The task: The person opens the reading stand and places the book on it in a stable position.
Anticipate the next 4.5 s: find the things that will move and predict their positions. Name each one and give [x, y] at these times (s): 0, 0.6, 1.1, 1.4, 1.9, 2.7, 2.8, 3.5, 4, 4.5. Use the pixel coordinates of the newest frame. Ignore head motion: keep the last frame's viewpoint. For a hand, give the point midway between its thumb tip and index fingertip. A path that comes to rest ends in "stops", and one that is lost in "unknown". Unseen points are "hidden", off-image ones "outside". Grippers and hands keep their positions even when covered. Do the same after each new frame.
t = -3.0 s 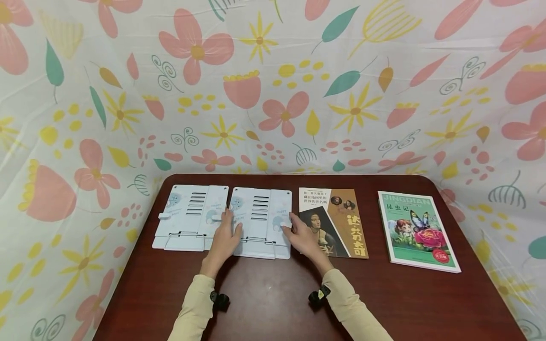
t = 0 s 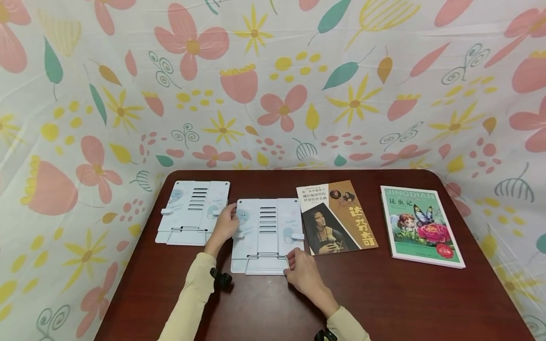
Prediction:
right hand: [296, 266] [297, 272] [297, 272] [297, 272] [297, 273] [297, 272] [301, 260] [311, 211] [313, 198] [313, 199]

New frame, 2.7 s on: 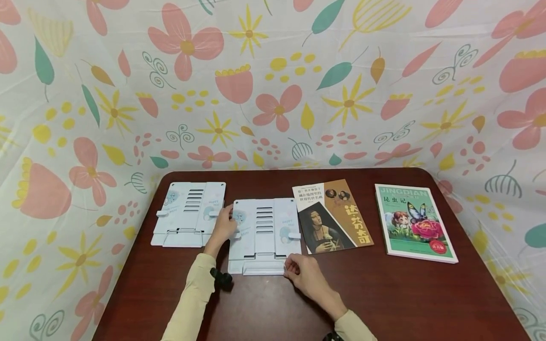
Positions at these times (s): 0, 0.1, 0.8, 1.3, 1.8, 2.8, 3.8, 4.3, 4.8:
pale blue folding reading stand: [264, 235] [265, 235] [265, 233] [264, 232] [264, 235] [263, 246] [263, 255] stops
left hand: [241, 212] [240, 212] [242, 207] [238, 199] [235, 201] [226, 225] [222, 254] [220, 265] [220, 262]
right hand: [294, 271] [298, 259] [307, 211] [309, 197] [310, 198] [313, 224] [316, 254] [316, 266] [317, 267]

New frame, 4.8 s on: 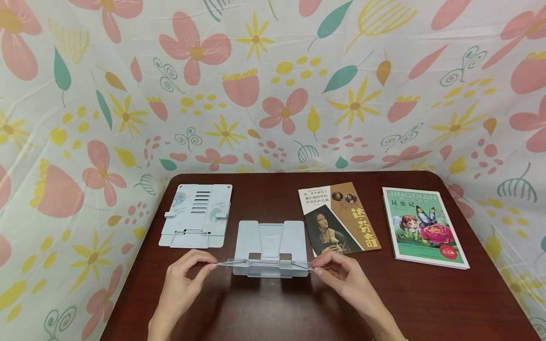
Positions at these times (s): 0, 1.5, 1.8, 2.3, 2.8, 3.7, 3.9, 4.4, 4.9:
pale blue folding reading stand: [269, 259] [263, 230] [259, 221] [256, 215] [251, 212] [244, 214] [245, 215] [245, 216] [252, 215]
left hand: [226, 263] [251, 221] [261, 220] [260, 218] [251, 216] [232, 210] [229, 210] [229, 208] [246, 208]
right hand: [323, 269] [286, 261] [277, 251] [269, 243] [256, 239] [252, 244] [270, 238] [290, 240] [291, 237]

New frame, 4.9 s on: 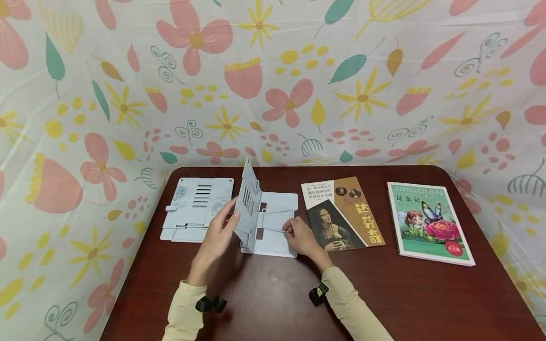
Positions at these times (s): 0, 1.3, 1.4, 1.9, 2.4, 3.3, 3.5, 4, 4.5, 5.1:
pale blue folding reading stand: [254, 211] [280, 207] [281, 207] [274, 212] [269, 212] stops
left hand: [248, 204] [292, 213] [292, 214] [284, 227] [275, 231] [279, 179] [275, 180] [262, 183] [252, 189] [248, 191]
right hand: [293, 232] [295, 232] [295, 232] [299, 218] [298, 223] [284, 239] [287, 239] [291, 238] [294, 244] [306, 232]

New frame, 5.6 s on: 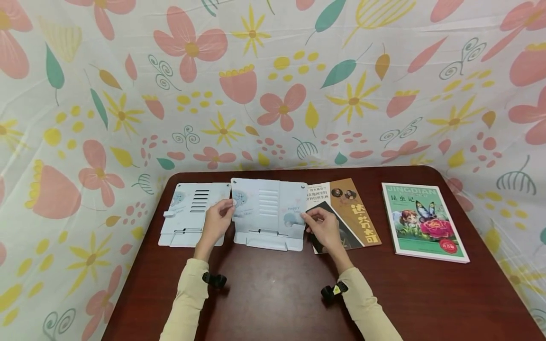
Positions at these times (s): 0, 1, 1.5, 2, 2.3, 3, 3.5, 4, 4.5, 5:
brown and white portrait book: [339, 214] [339, 214] [339, 220] [340, 229] [340, 223] [285, 169] [263, 172] [267, 187] [267, 195] [268, 201]
left hand: [243, 204] [273, 225] [322, 238] [322, 233] [315, 222] [258, 186] [243, 187] [244, 202] [245, 207] [247, 216]
right hand: [313, 216] [348, 212] [374, 228] [376, 247] [371, 245] [330, 179] [309, 171] [309, 189] [308, 196] [311, 201]

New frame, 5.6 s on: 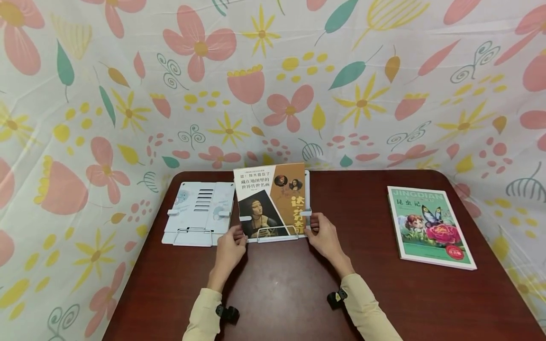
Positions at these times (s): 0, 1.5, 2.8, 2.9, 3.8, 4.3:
pale blue folding reading stand: [275, 230] [298, 222] [351, 211] stops
brown and white portrait book: [272, 202] [298, 195] [357, 182] stops
left hand: [254, 231] [274, 220] [333, 216] [331, 217] [211, 226] [173, 227]
right hand: [316, 223] [337, 222] [384, 217] [383, 218] [265, 232] [230, 234]

